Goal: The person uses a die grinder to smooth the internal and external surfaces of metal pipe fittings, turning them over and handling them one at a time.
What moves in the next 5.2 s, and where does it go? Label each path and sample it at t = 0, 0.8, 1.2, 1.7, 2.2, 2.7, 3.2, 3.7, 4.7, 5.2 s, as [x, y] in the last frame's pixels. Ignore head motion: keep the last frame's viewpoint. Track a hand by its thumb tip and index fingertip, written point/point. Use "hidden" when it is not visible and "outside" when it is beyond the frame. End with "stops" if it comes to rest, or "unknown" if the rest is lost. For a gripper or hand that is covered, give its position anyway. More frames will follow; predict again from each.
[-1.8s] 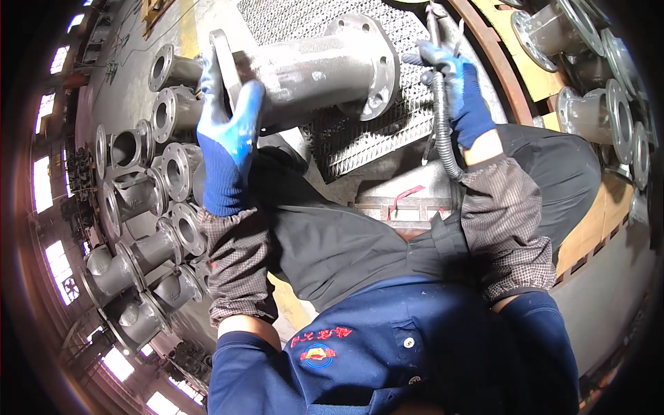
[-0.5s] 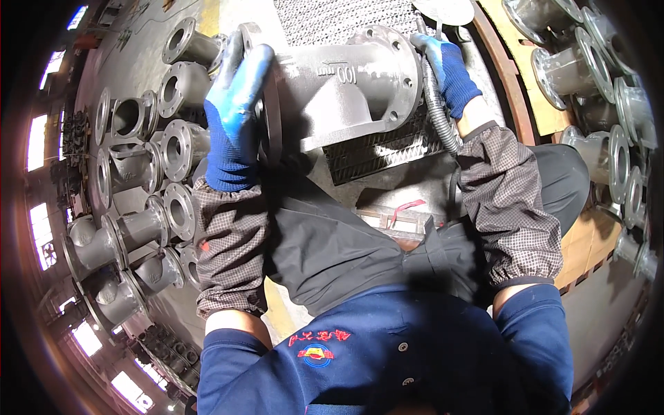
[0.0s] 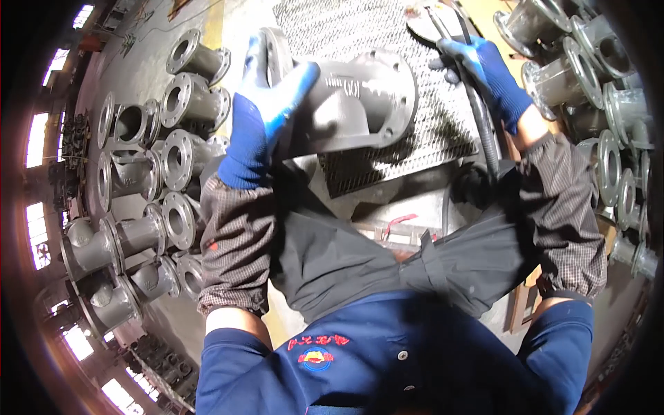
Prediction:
grey flanged metal pipe fitting: [337, 102] [404, 105] [394, 108] [325, 126] [355, 116] [364, 120] [366, 123] [379, 120] [366, 117] [367, 121]
pneumatic die grinder with hose: [459, 60] [473, 71] [466, 58] [408, 73] [436, 56] [424, 178] [415, 181] [423, 177] [410, 174] [481, 88]
flat pointed metal scraper: [464, 29] [485, 46] [478, 35] [413, 34] [421, 33] [458, 204] [437, 204] [441, 199] [442, 197] [515, 106]
left hand: [310, 64]/[268, 38] [423, 130]/[437, 105] [309, 55]/[341, 58] [225, 93]/[250, 79] [302, 85]/[304, 62] [322, 59]/[324, 45] [324, 62]/[329, 53] [326, 52]/[333, 47] [309, 65]/[313, 54] [313, 79]/[318, 49]
right hand: [442, 43]/[437, 48] [463, 57]/[456, 61] [454, 64]/[441, 49] [385, 50]/[379, 41] [431, 59]/[416, 28] [462, 198]/[422, 165] [439, 200]/[405, 163] [447, 200]/[419, 165] [446, 185]/[400, 160] [476, 113]/[465, 87]

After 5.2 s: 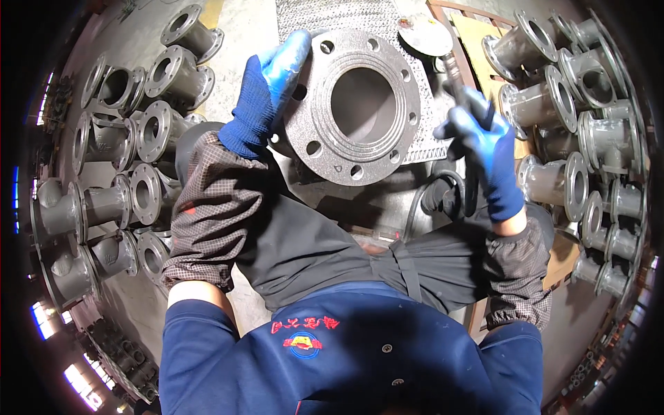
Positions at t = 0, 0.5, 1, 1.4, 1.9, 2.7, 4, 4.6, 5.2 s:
grey flanged metal pipe fitting: [353, 107] [355, 115] [373, 119] [371, 113] [368, 85] [355, 88] [330, 87] [328, 86] [323, 91]
pneumatic die grinder with hose: [460, 93] [408, 86] [452, 100] [445, 97] [446, 79] [438, 83] [387, 82] [390, 56] [369, 50]
flat pointed metal scraper: [489, 112] [425, 93] [469, 113] [457, 98] [461, 72] [458, 100] [384, 93] [389, 69] [370, 63]
left hand: [313, 61]/[323, 37] [324, 79]/[333, 38] [292, 81]/[307, 84] [306, 62]/[326, 66] [300, 32]/[318, 40] [304, 62]/[299, 37] [297, 68]/[298, 31] [298, 51]/[282, 28] [283, 58]/[272, 41]
right hand: [452, 113]/[446, 92] [407, 99]/[404, 86] [448, 113]/[444, 99] [442, 102]/[436, 99] [444, 72]/[435, 74] [435, 100]/[428, 95] [405, 82]/[385, 82] [404, 48]/[388, 52] [392, 48]/[375, 51]

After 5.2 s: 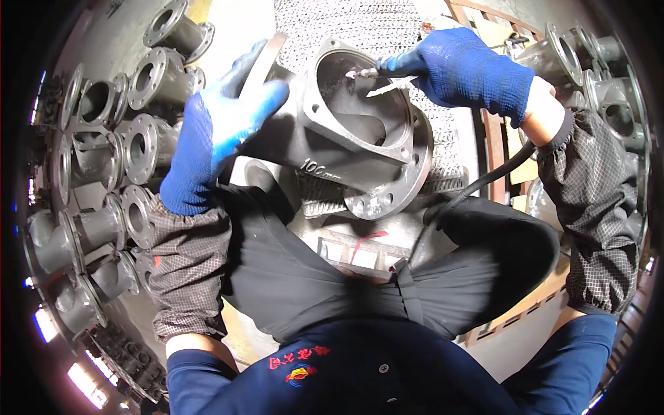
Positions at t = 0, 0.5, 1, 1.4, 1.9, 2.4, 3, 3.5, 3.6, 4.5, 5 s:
grey flanged metal pipe fitting: [337, 127] [309, 134] [307, 140] [307, 141] [324, 137] [359, 146] [378, 154] [376, 151] [380, 152] [405, 159] [399, 189]
pneumatic die grinder with hose: [394, 70] [334, 63] [330, 86] [327, 88] [355, 81] [409, 116] [399, 117] [412, 118] [411, 117] [454, 126] [352, 98]
flat pointed metal scraper: [394, 86] [330, 75] [315, 93] [312, 98] [356, 87] [403, 135] [393, 128] [410, 131] [413, 127] [453, 138] [491, 118]
left hand: [286, 85]/[270, 55] [230, 113]/[231, 97] [231, 121]/[235, 122] [232, 119]/[232, 109] [251, 111]/[246, 99] [308, 130]/[274, 85] [318, 125]/[293, 88] [323, 126]/[295, 86] [324, 124]/[298, 83] [374, 136]/[341, 68] [340, 128]/[323, 38]
right hand: [424, 71]/[402, 71] [361, 66]/[357, 59] [335, 75]/[340, 65] [334, 79]/[341, 69] [395, 79]/[386, 78] [435, 110]/[410, 108] [425, 115]/[422, 114] [443, 115]/[419, 113] [442, 113]/[416, 110] [477, 130]/[454, 121] [415, 128]/[383, 109]

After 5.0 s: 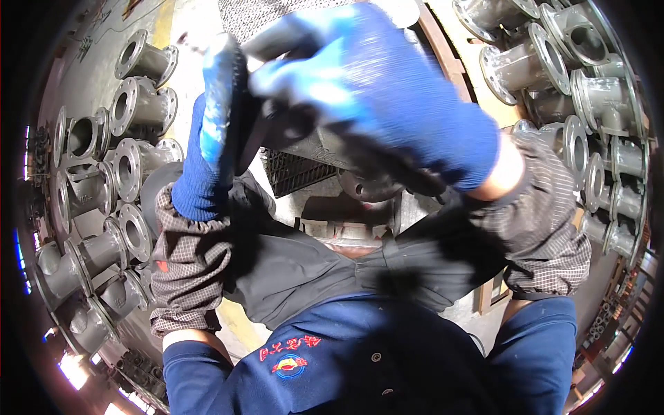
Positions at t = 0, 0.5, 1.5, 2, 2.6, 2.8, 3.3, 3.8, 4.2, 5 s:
grey flanged metal pipe fitting: [330, 140] [328, 113] [324, 104] [324, 107] [326, 108] [325, 108] [325, 109] [326, 105] [309, 92] [333, 106]
pneumatic die grinder with hose: [249, 67] [234, 72] [239, 69] [251, 70] [257, 71] [257, 72] [258, 72] [257, 78] [243, 82] [438, 119]
flat pointed metal scraper: [417, 55] [448, 16] [412, 66] [461, 50] [468, 48] [470, 48] [469, 48] [417, 16] [324, 142] [462, 108]
left hand: [262, 99]/[228, 33] [237, 90]/[242, 49] [233, 73]/[233, 47] [228, 70]/[237, 39] [223, 61]/[242, 41] [220, 61]/[241, 31] [224, 67]/[242, 37] [235, 74]/[247, 43] [266, 80]/[270, 56] [248, 90]/[233, 32]
right hand: [279, 65]/[263, 64] [415, 49]/[408, 41] [430, 69]/[400, 60] [387, 74]/[390, 70] [399, 71]/[394, 70] [399, 73]/[392, 70] [400, 73]/[382, 70] [430, 32]/[411, 10] [314, 147]/[308, 71] [432, 117]/[430, 107]

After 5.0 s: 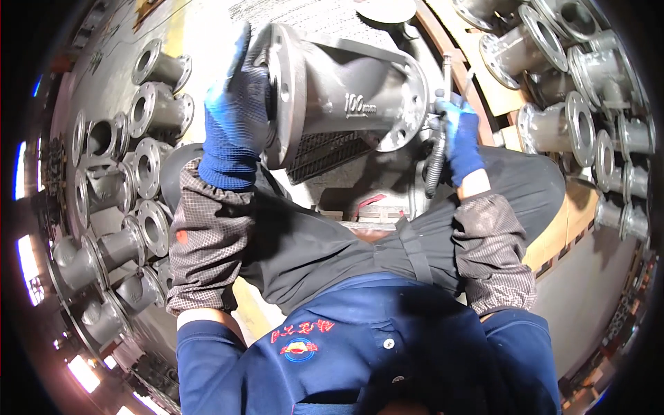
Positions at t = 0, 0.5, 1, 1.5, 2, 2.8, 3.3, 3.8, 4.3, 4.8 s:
grey flanged metal pipe fitting: [342, 91] [340, 77] [305, 106] [322, 92] [308, 82] [309, 101] [299, 100] [305, 81] stops
pneumatic die grinder with hose: [444, 104] [415, 124] [395, 81] [401, 116] [390, 119] [402, 74] [396, 73] [403, 67] [374, 91] [373, 93]
flat pointed metal scraper: [466, 91] [434, 89] [385, 151] [414, 93] [381, 160] [418, 51] [415, 55] [425, 60] [401, 93] [350, 173]
left hand: [263, 77]/[249, 26] [276, 85]/[278, 49] [200, 98]/[202, 69] [235, 75]/[218, 36] [256, 112]/[226, 61] [228, 76]/[205, 33] [236, 72]/[228, 49] [239, 62]/[246, 36] [273, 51]/[255, 28] [266, 43]/[259, 40]
right hand: [438, 102]/[436, 93] [418, 90]/[409, 86] [396, 74]/[380, 72] [396, 100]/[390, 97] [386, 85]/[375, 86] [396, 62]/[392, 61] [389, 63]/[387, 66] [400, 70]/[393, 66] [372, 95]/[361, 93] [372, 84]/[357, 84]

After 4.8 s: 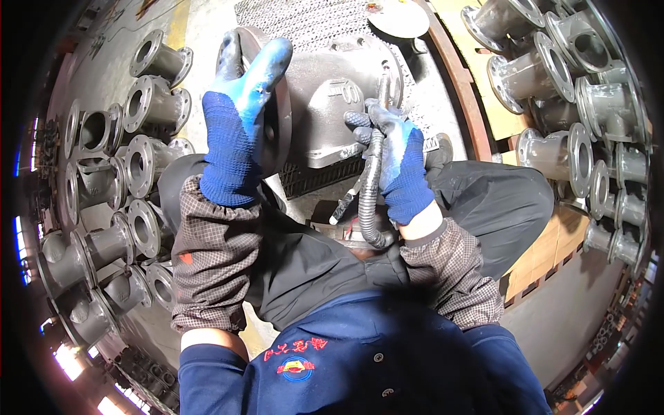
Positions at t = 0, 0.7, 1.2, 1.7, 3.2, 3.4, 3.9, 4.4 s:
grey flanged metal pipe fitting: [320, 99] [299, 105] [301, 109] [363, 107] [344, 94] [344, 94] [345, 93] [347, 99]
pneumatic die grinder with hose: [381, 114] [376, 80] [383, 89] [453, 109] [438, 149] [442, 149] [444, 156] [429, 163]
flat pointed metal scraper: [351, 195] [407, 102] [406, 103] [466, 139] [462, 173] [463, 173] [465, 177] [456, 189]
left hand: [277, 55]/[268, 49] [291, 90]/[268, 30] [226, 31]/[239, 15] [332, 25]/[318, 41] [293, 35]/[285, 29] [296, 45]/[285, 29] [279, 28]/[282, 35] [285, 29]/[297, 43]
right hand: [381, 105]/[365, 102] [360, 113]/[363, 89] [361, 125]/[378, 83] [427, 137]/[435, 119] [463, 183]/[448, 146] [474, 178]/[453, 143] [463, 187]/[447, 156] [456, 193]/[441, 162]

